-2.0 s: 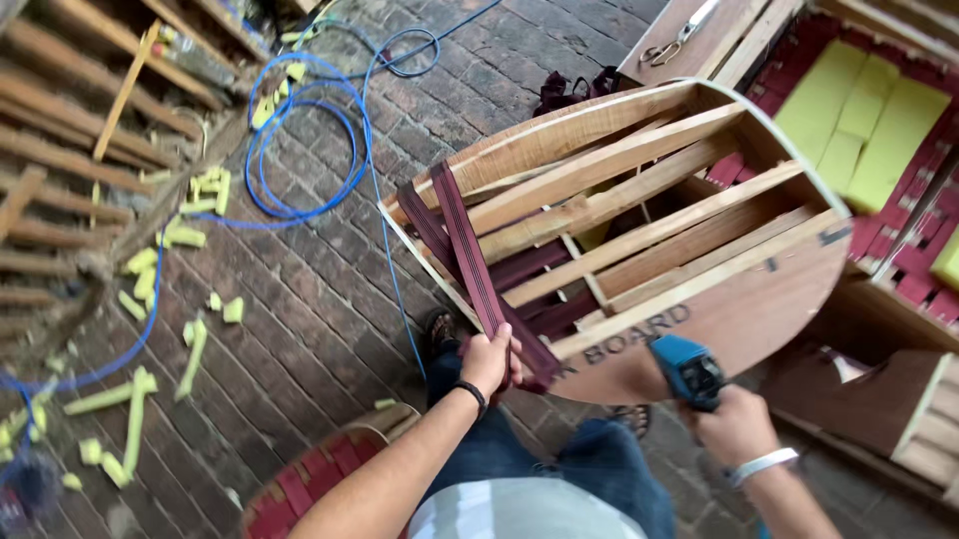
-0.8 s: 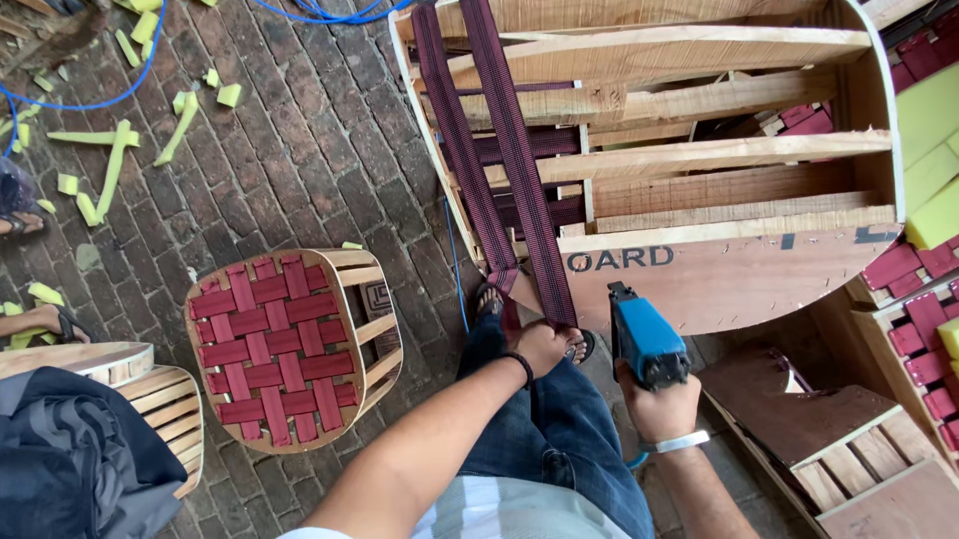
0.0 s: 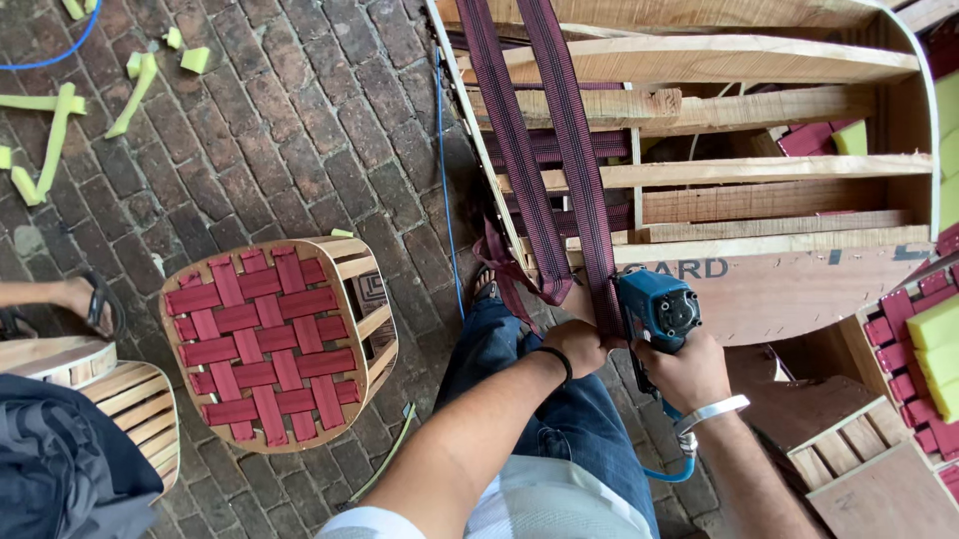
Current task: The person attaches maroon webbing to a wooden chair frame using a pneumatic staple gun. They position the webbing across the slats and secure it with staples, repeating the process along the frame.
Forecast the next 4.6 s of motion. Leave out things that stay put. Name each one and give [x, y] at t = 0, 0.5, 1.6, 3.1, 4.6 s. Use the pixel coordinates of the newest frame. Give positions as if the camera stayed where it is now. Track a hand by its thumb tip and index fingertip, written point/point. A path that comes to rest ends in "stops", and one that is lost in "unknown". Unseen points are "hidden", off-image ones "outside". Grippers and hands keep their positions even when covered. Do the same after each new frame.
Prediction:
blue pneumatic staple gun: [656, 311] [635, 314] [573, 1] outside hidden
maroon webbing strap: [574, 147] [572, 127] outside stops
left hand: [626, 342]/[604, 351] [612, 339]/[599, 353] [544, 69]/[555, 64] outside unknown
right hand: [639, 345]/[655, 347] [620, 347]/[639, 346] [534, 35]/[539, 29] outside unknown

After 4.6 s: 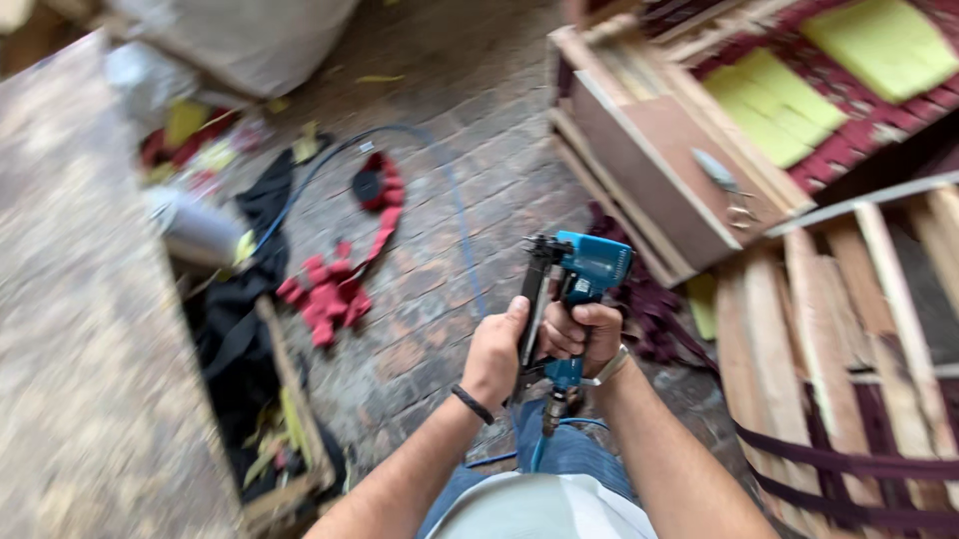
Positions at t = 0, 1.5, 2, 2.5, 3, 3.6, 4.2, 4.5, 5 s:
blue pneumatic staple gun: [572, 292] [939, 469] [923, 455] [922, 464] [947, 518] outside outside outside outside
left hand: [518, 295]/[542, 347] [897, 346]/[936, 334] [887, 330]/[930, 335] [891, 329]/[935, 336] [888, 333]/[929, 336] [895, 334]/[932, 333] [906, 337]/[936, 339] [907, 334]/[936, 340] [918, 334]/[946, 341]
right hand: [584, 312]/[553, 293] [912, 448]/[924, 450] [894, 435]/[880, 441] [894, 447]/[892, 449] [924, 497]/[931, 498] outside outside outside outside

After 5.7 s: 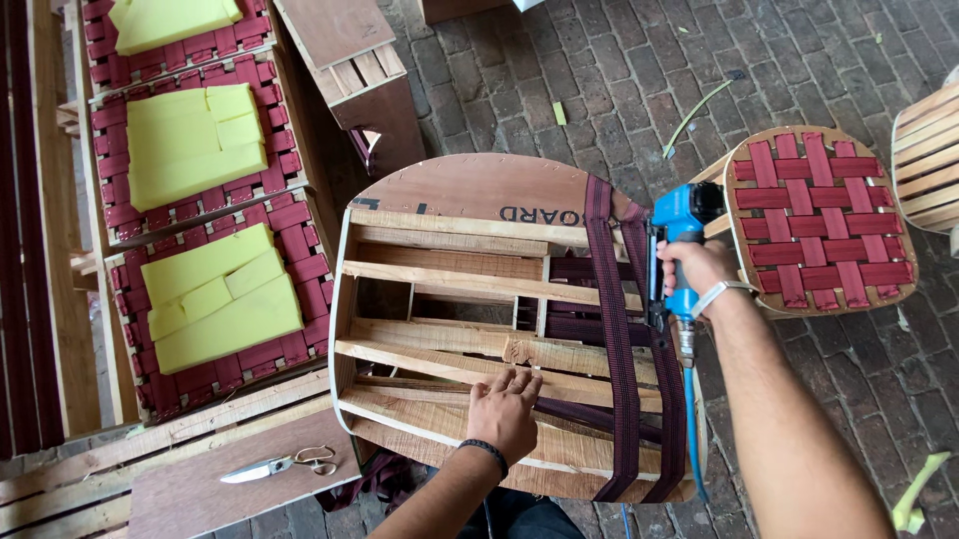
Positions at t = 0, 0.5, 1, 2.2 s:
blue pneumatic staple gun: [679, 235] [668, 231] [699, 282] outside
left hand: [518, 413]/[535, 371] [523, 411]/[536, 367] [542, 403]/[538, 358] outside
right hand: [661, 248]/[659, 252] [653, 251]/[648, 251] [683, 300]/[666, 281] outside

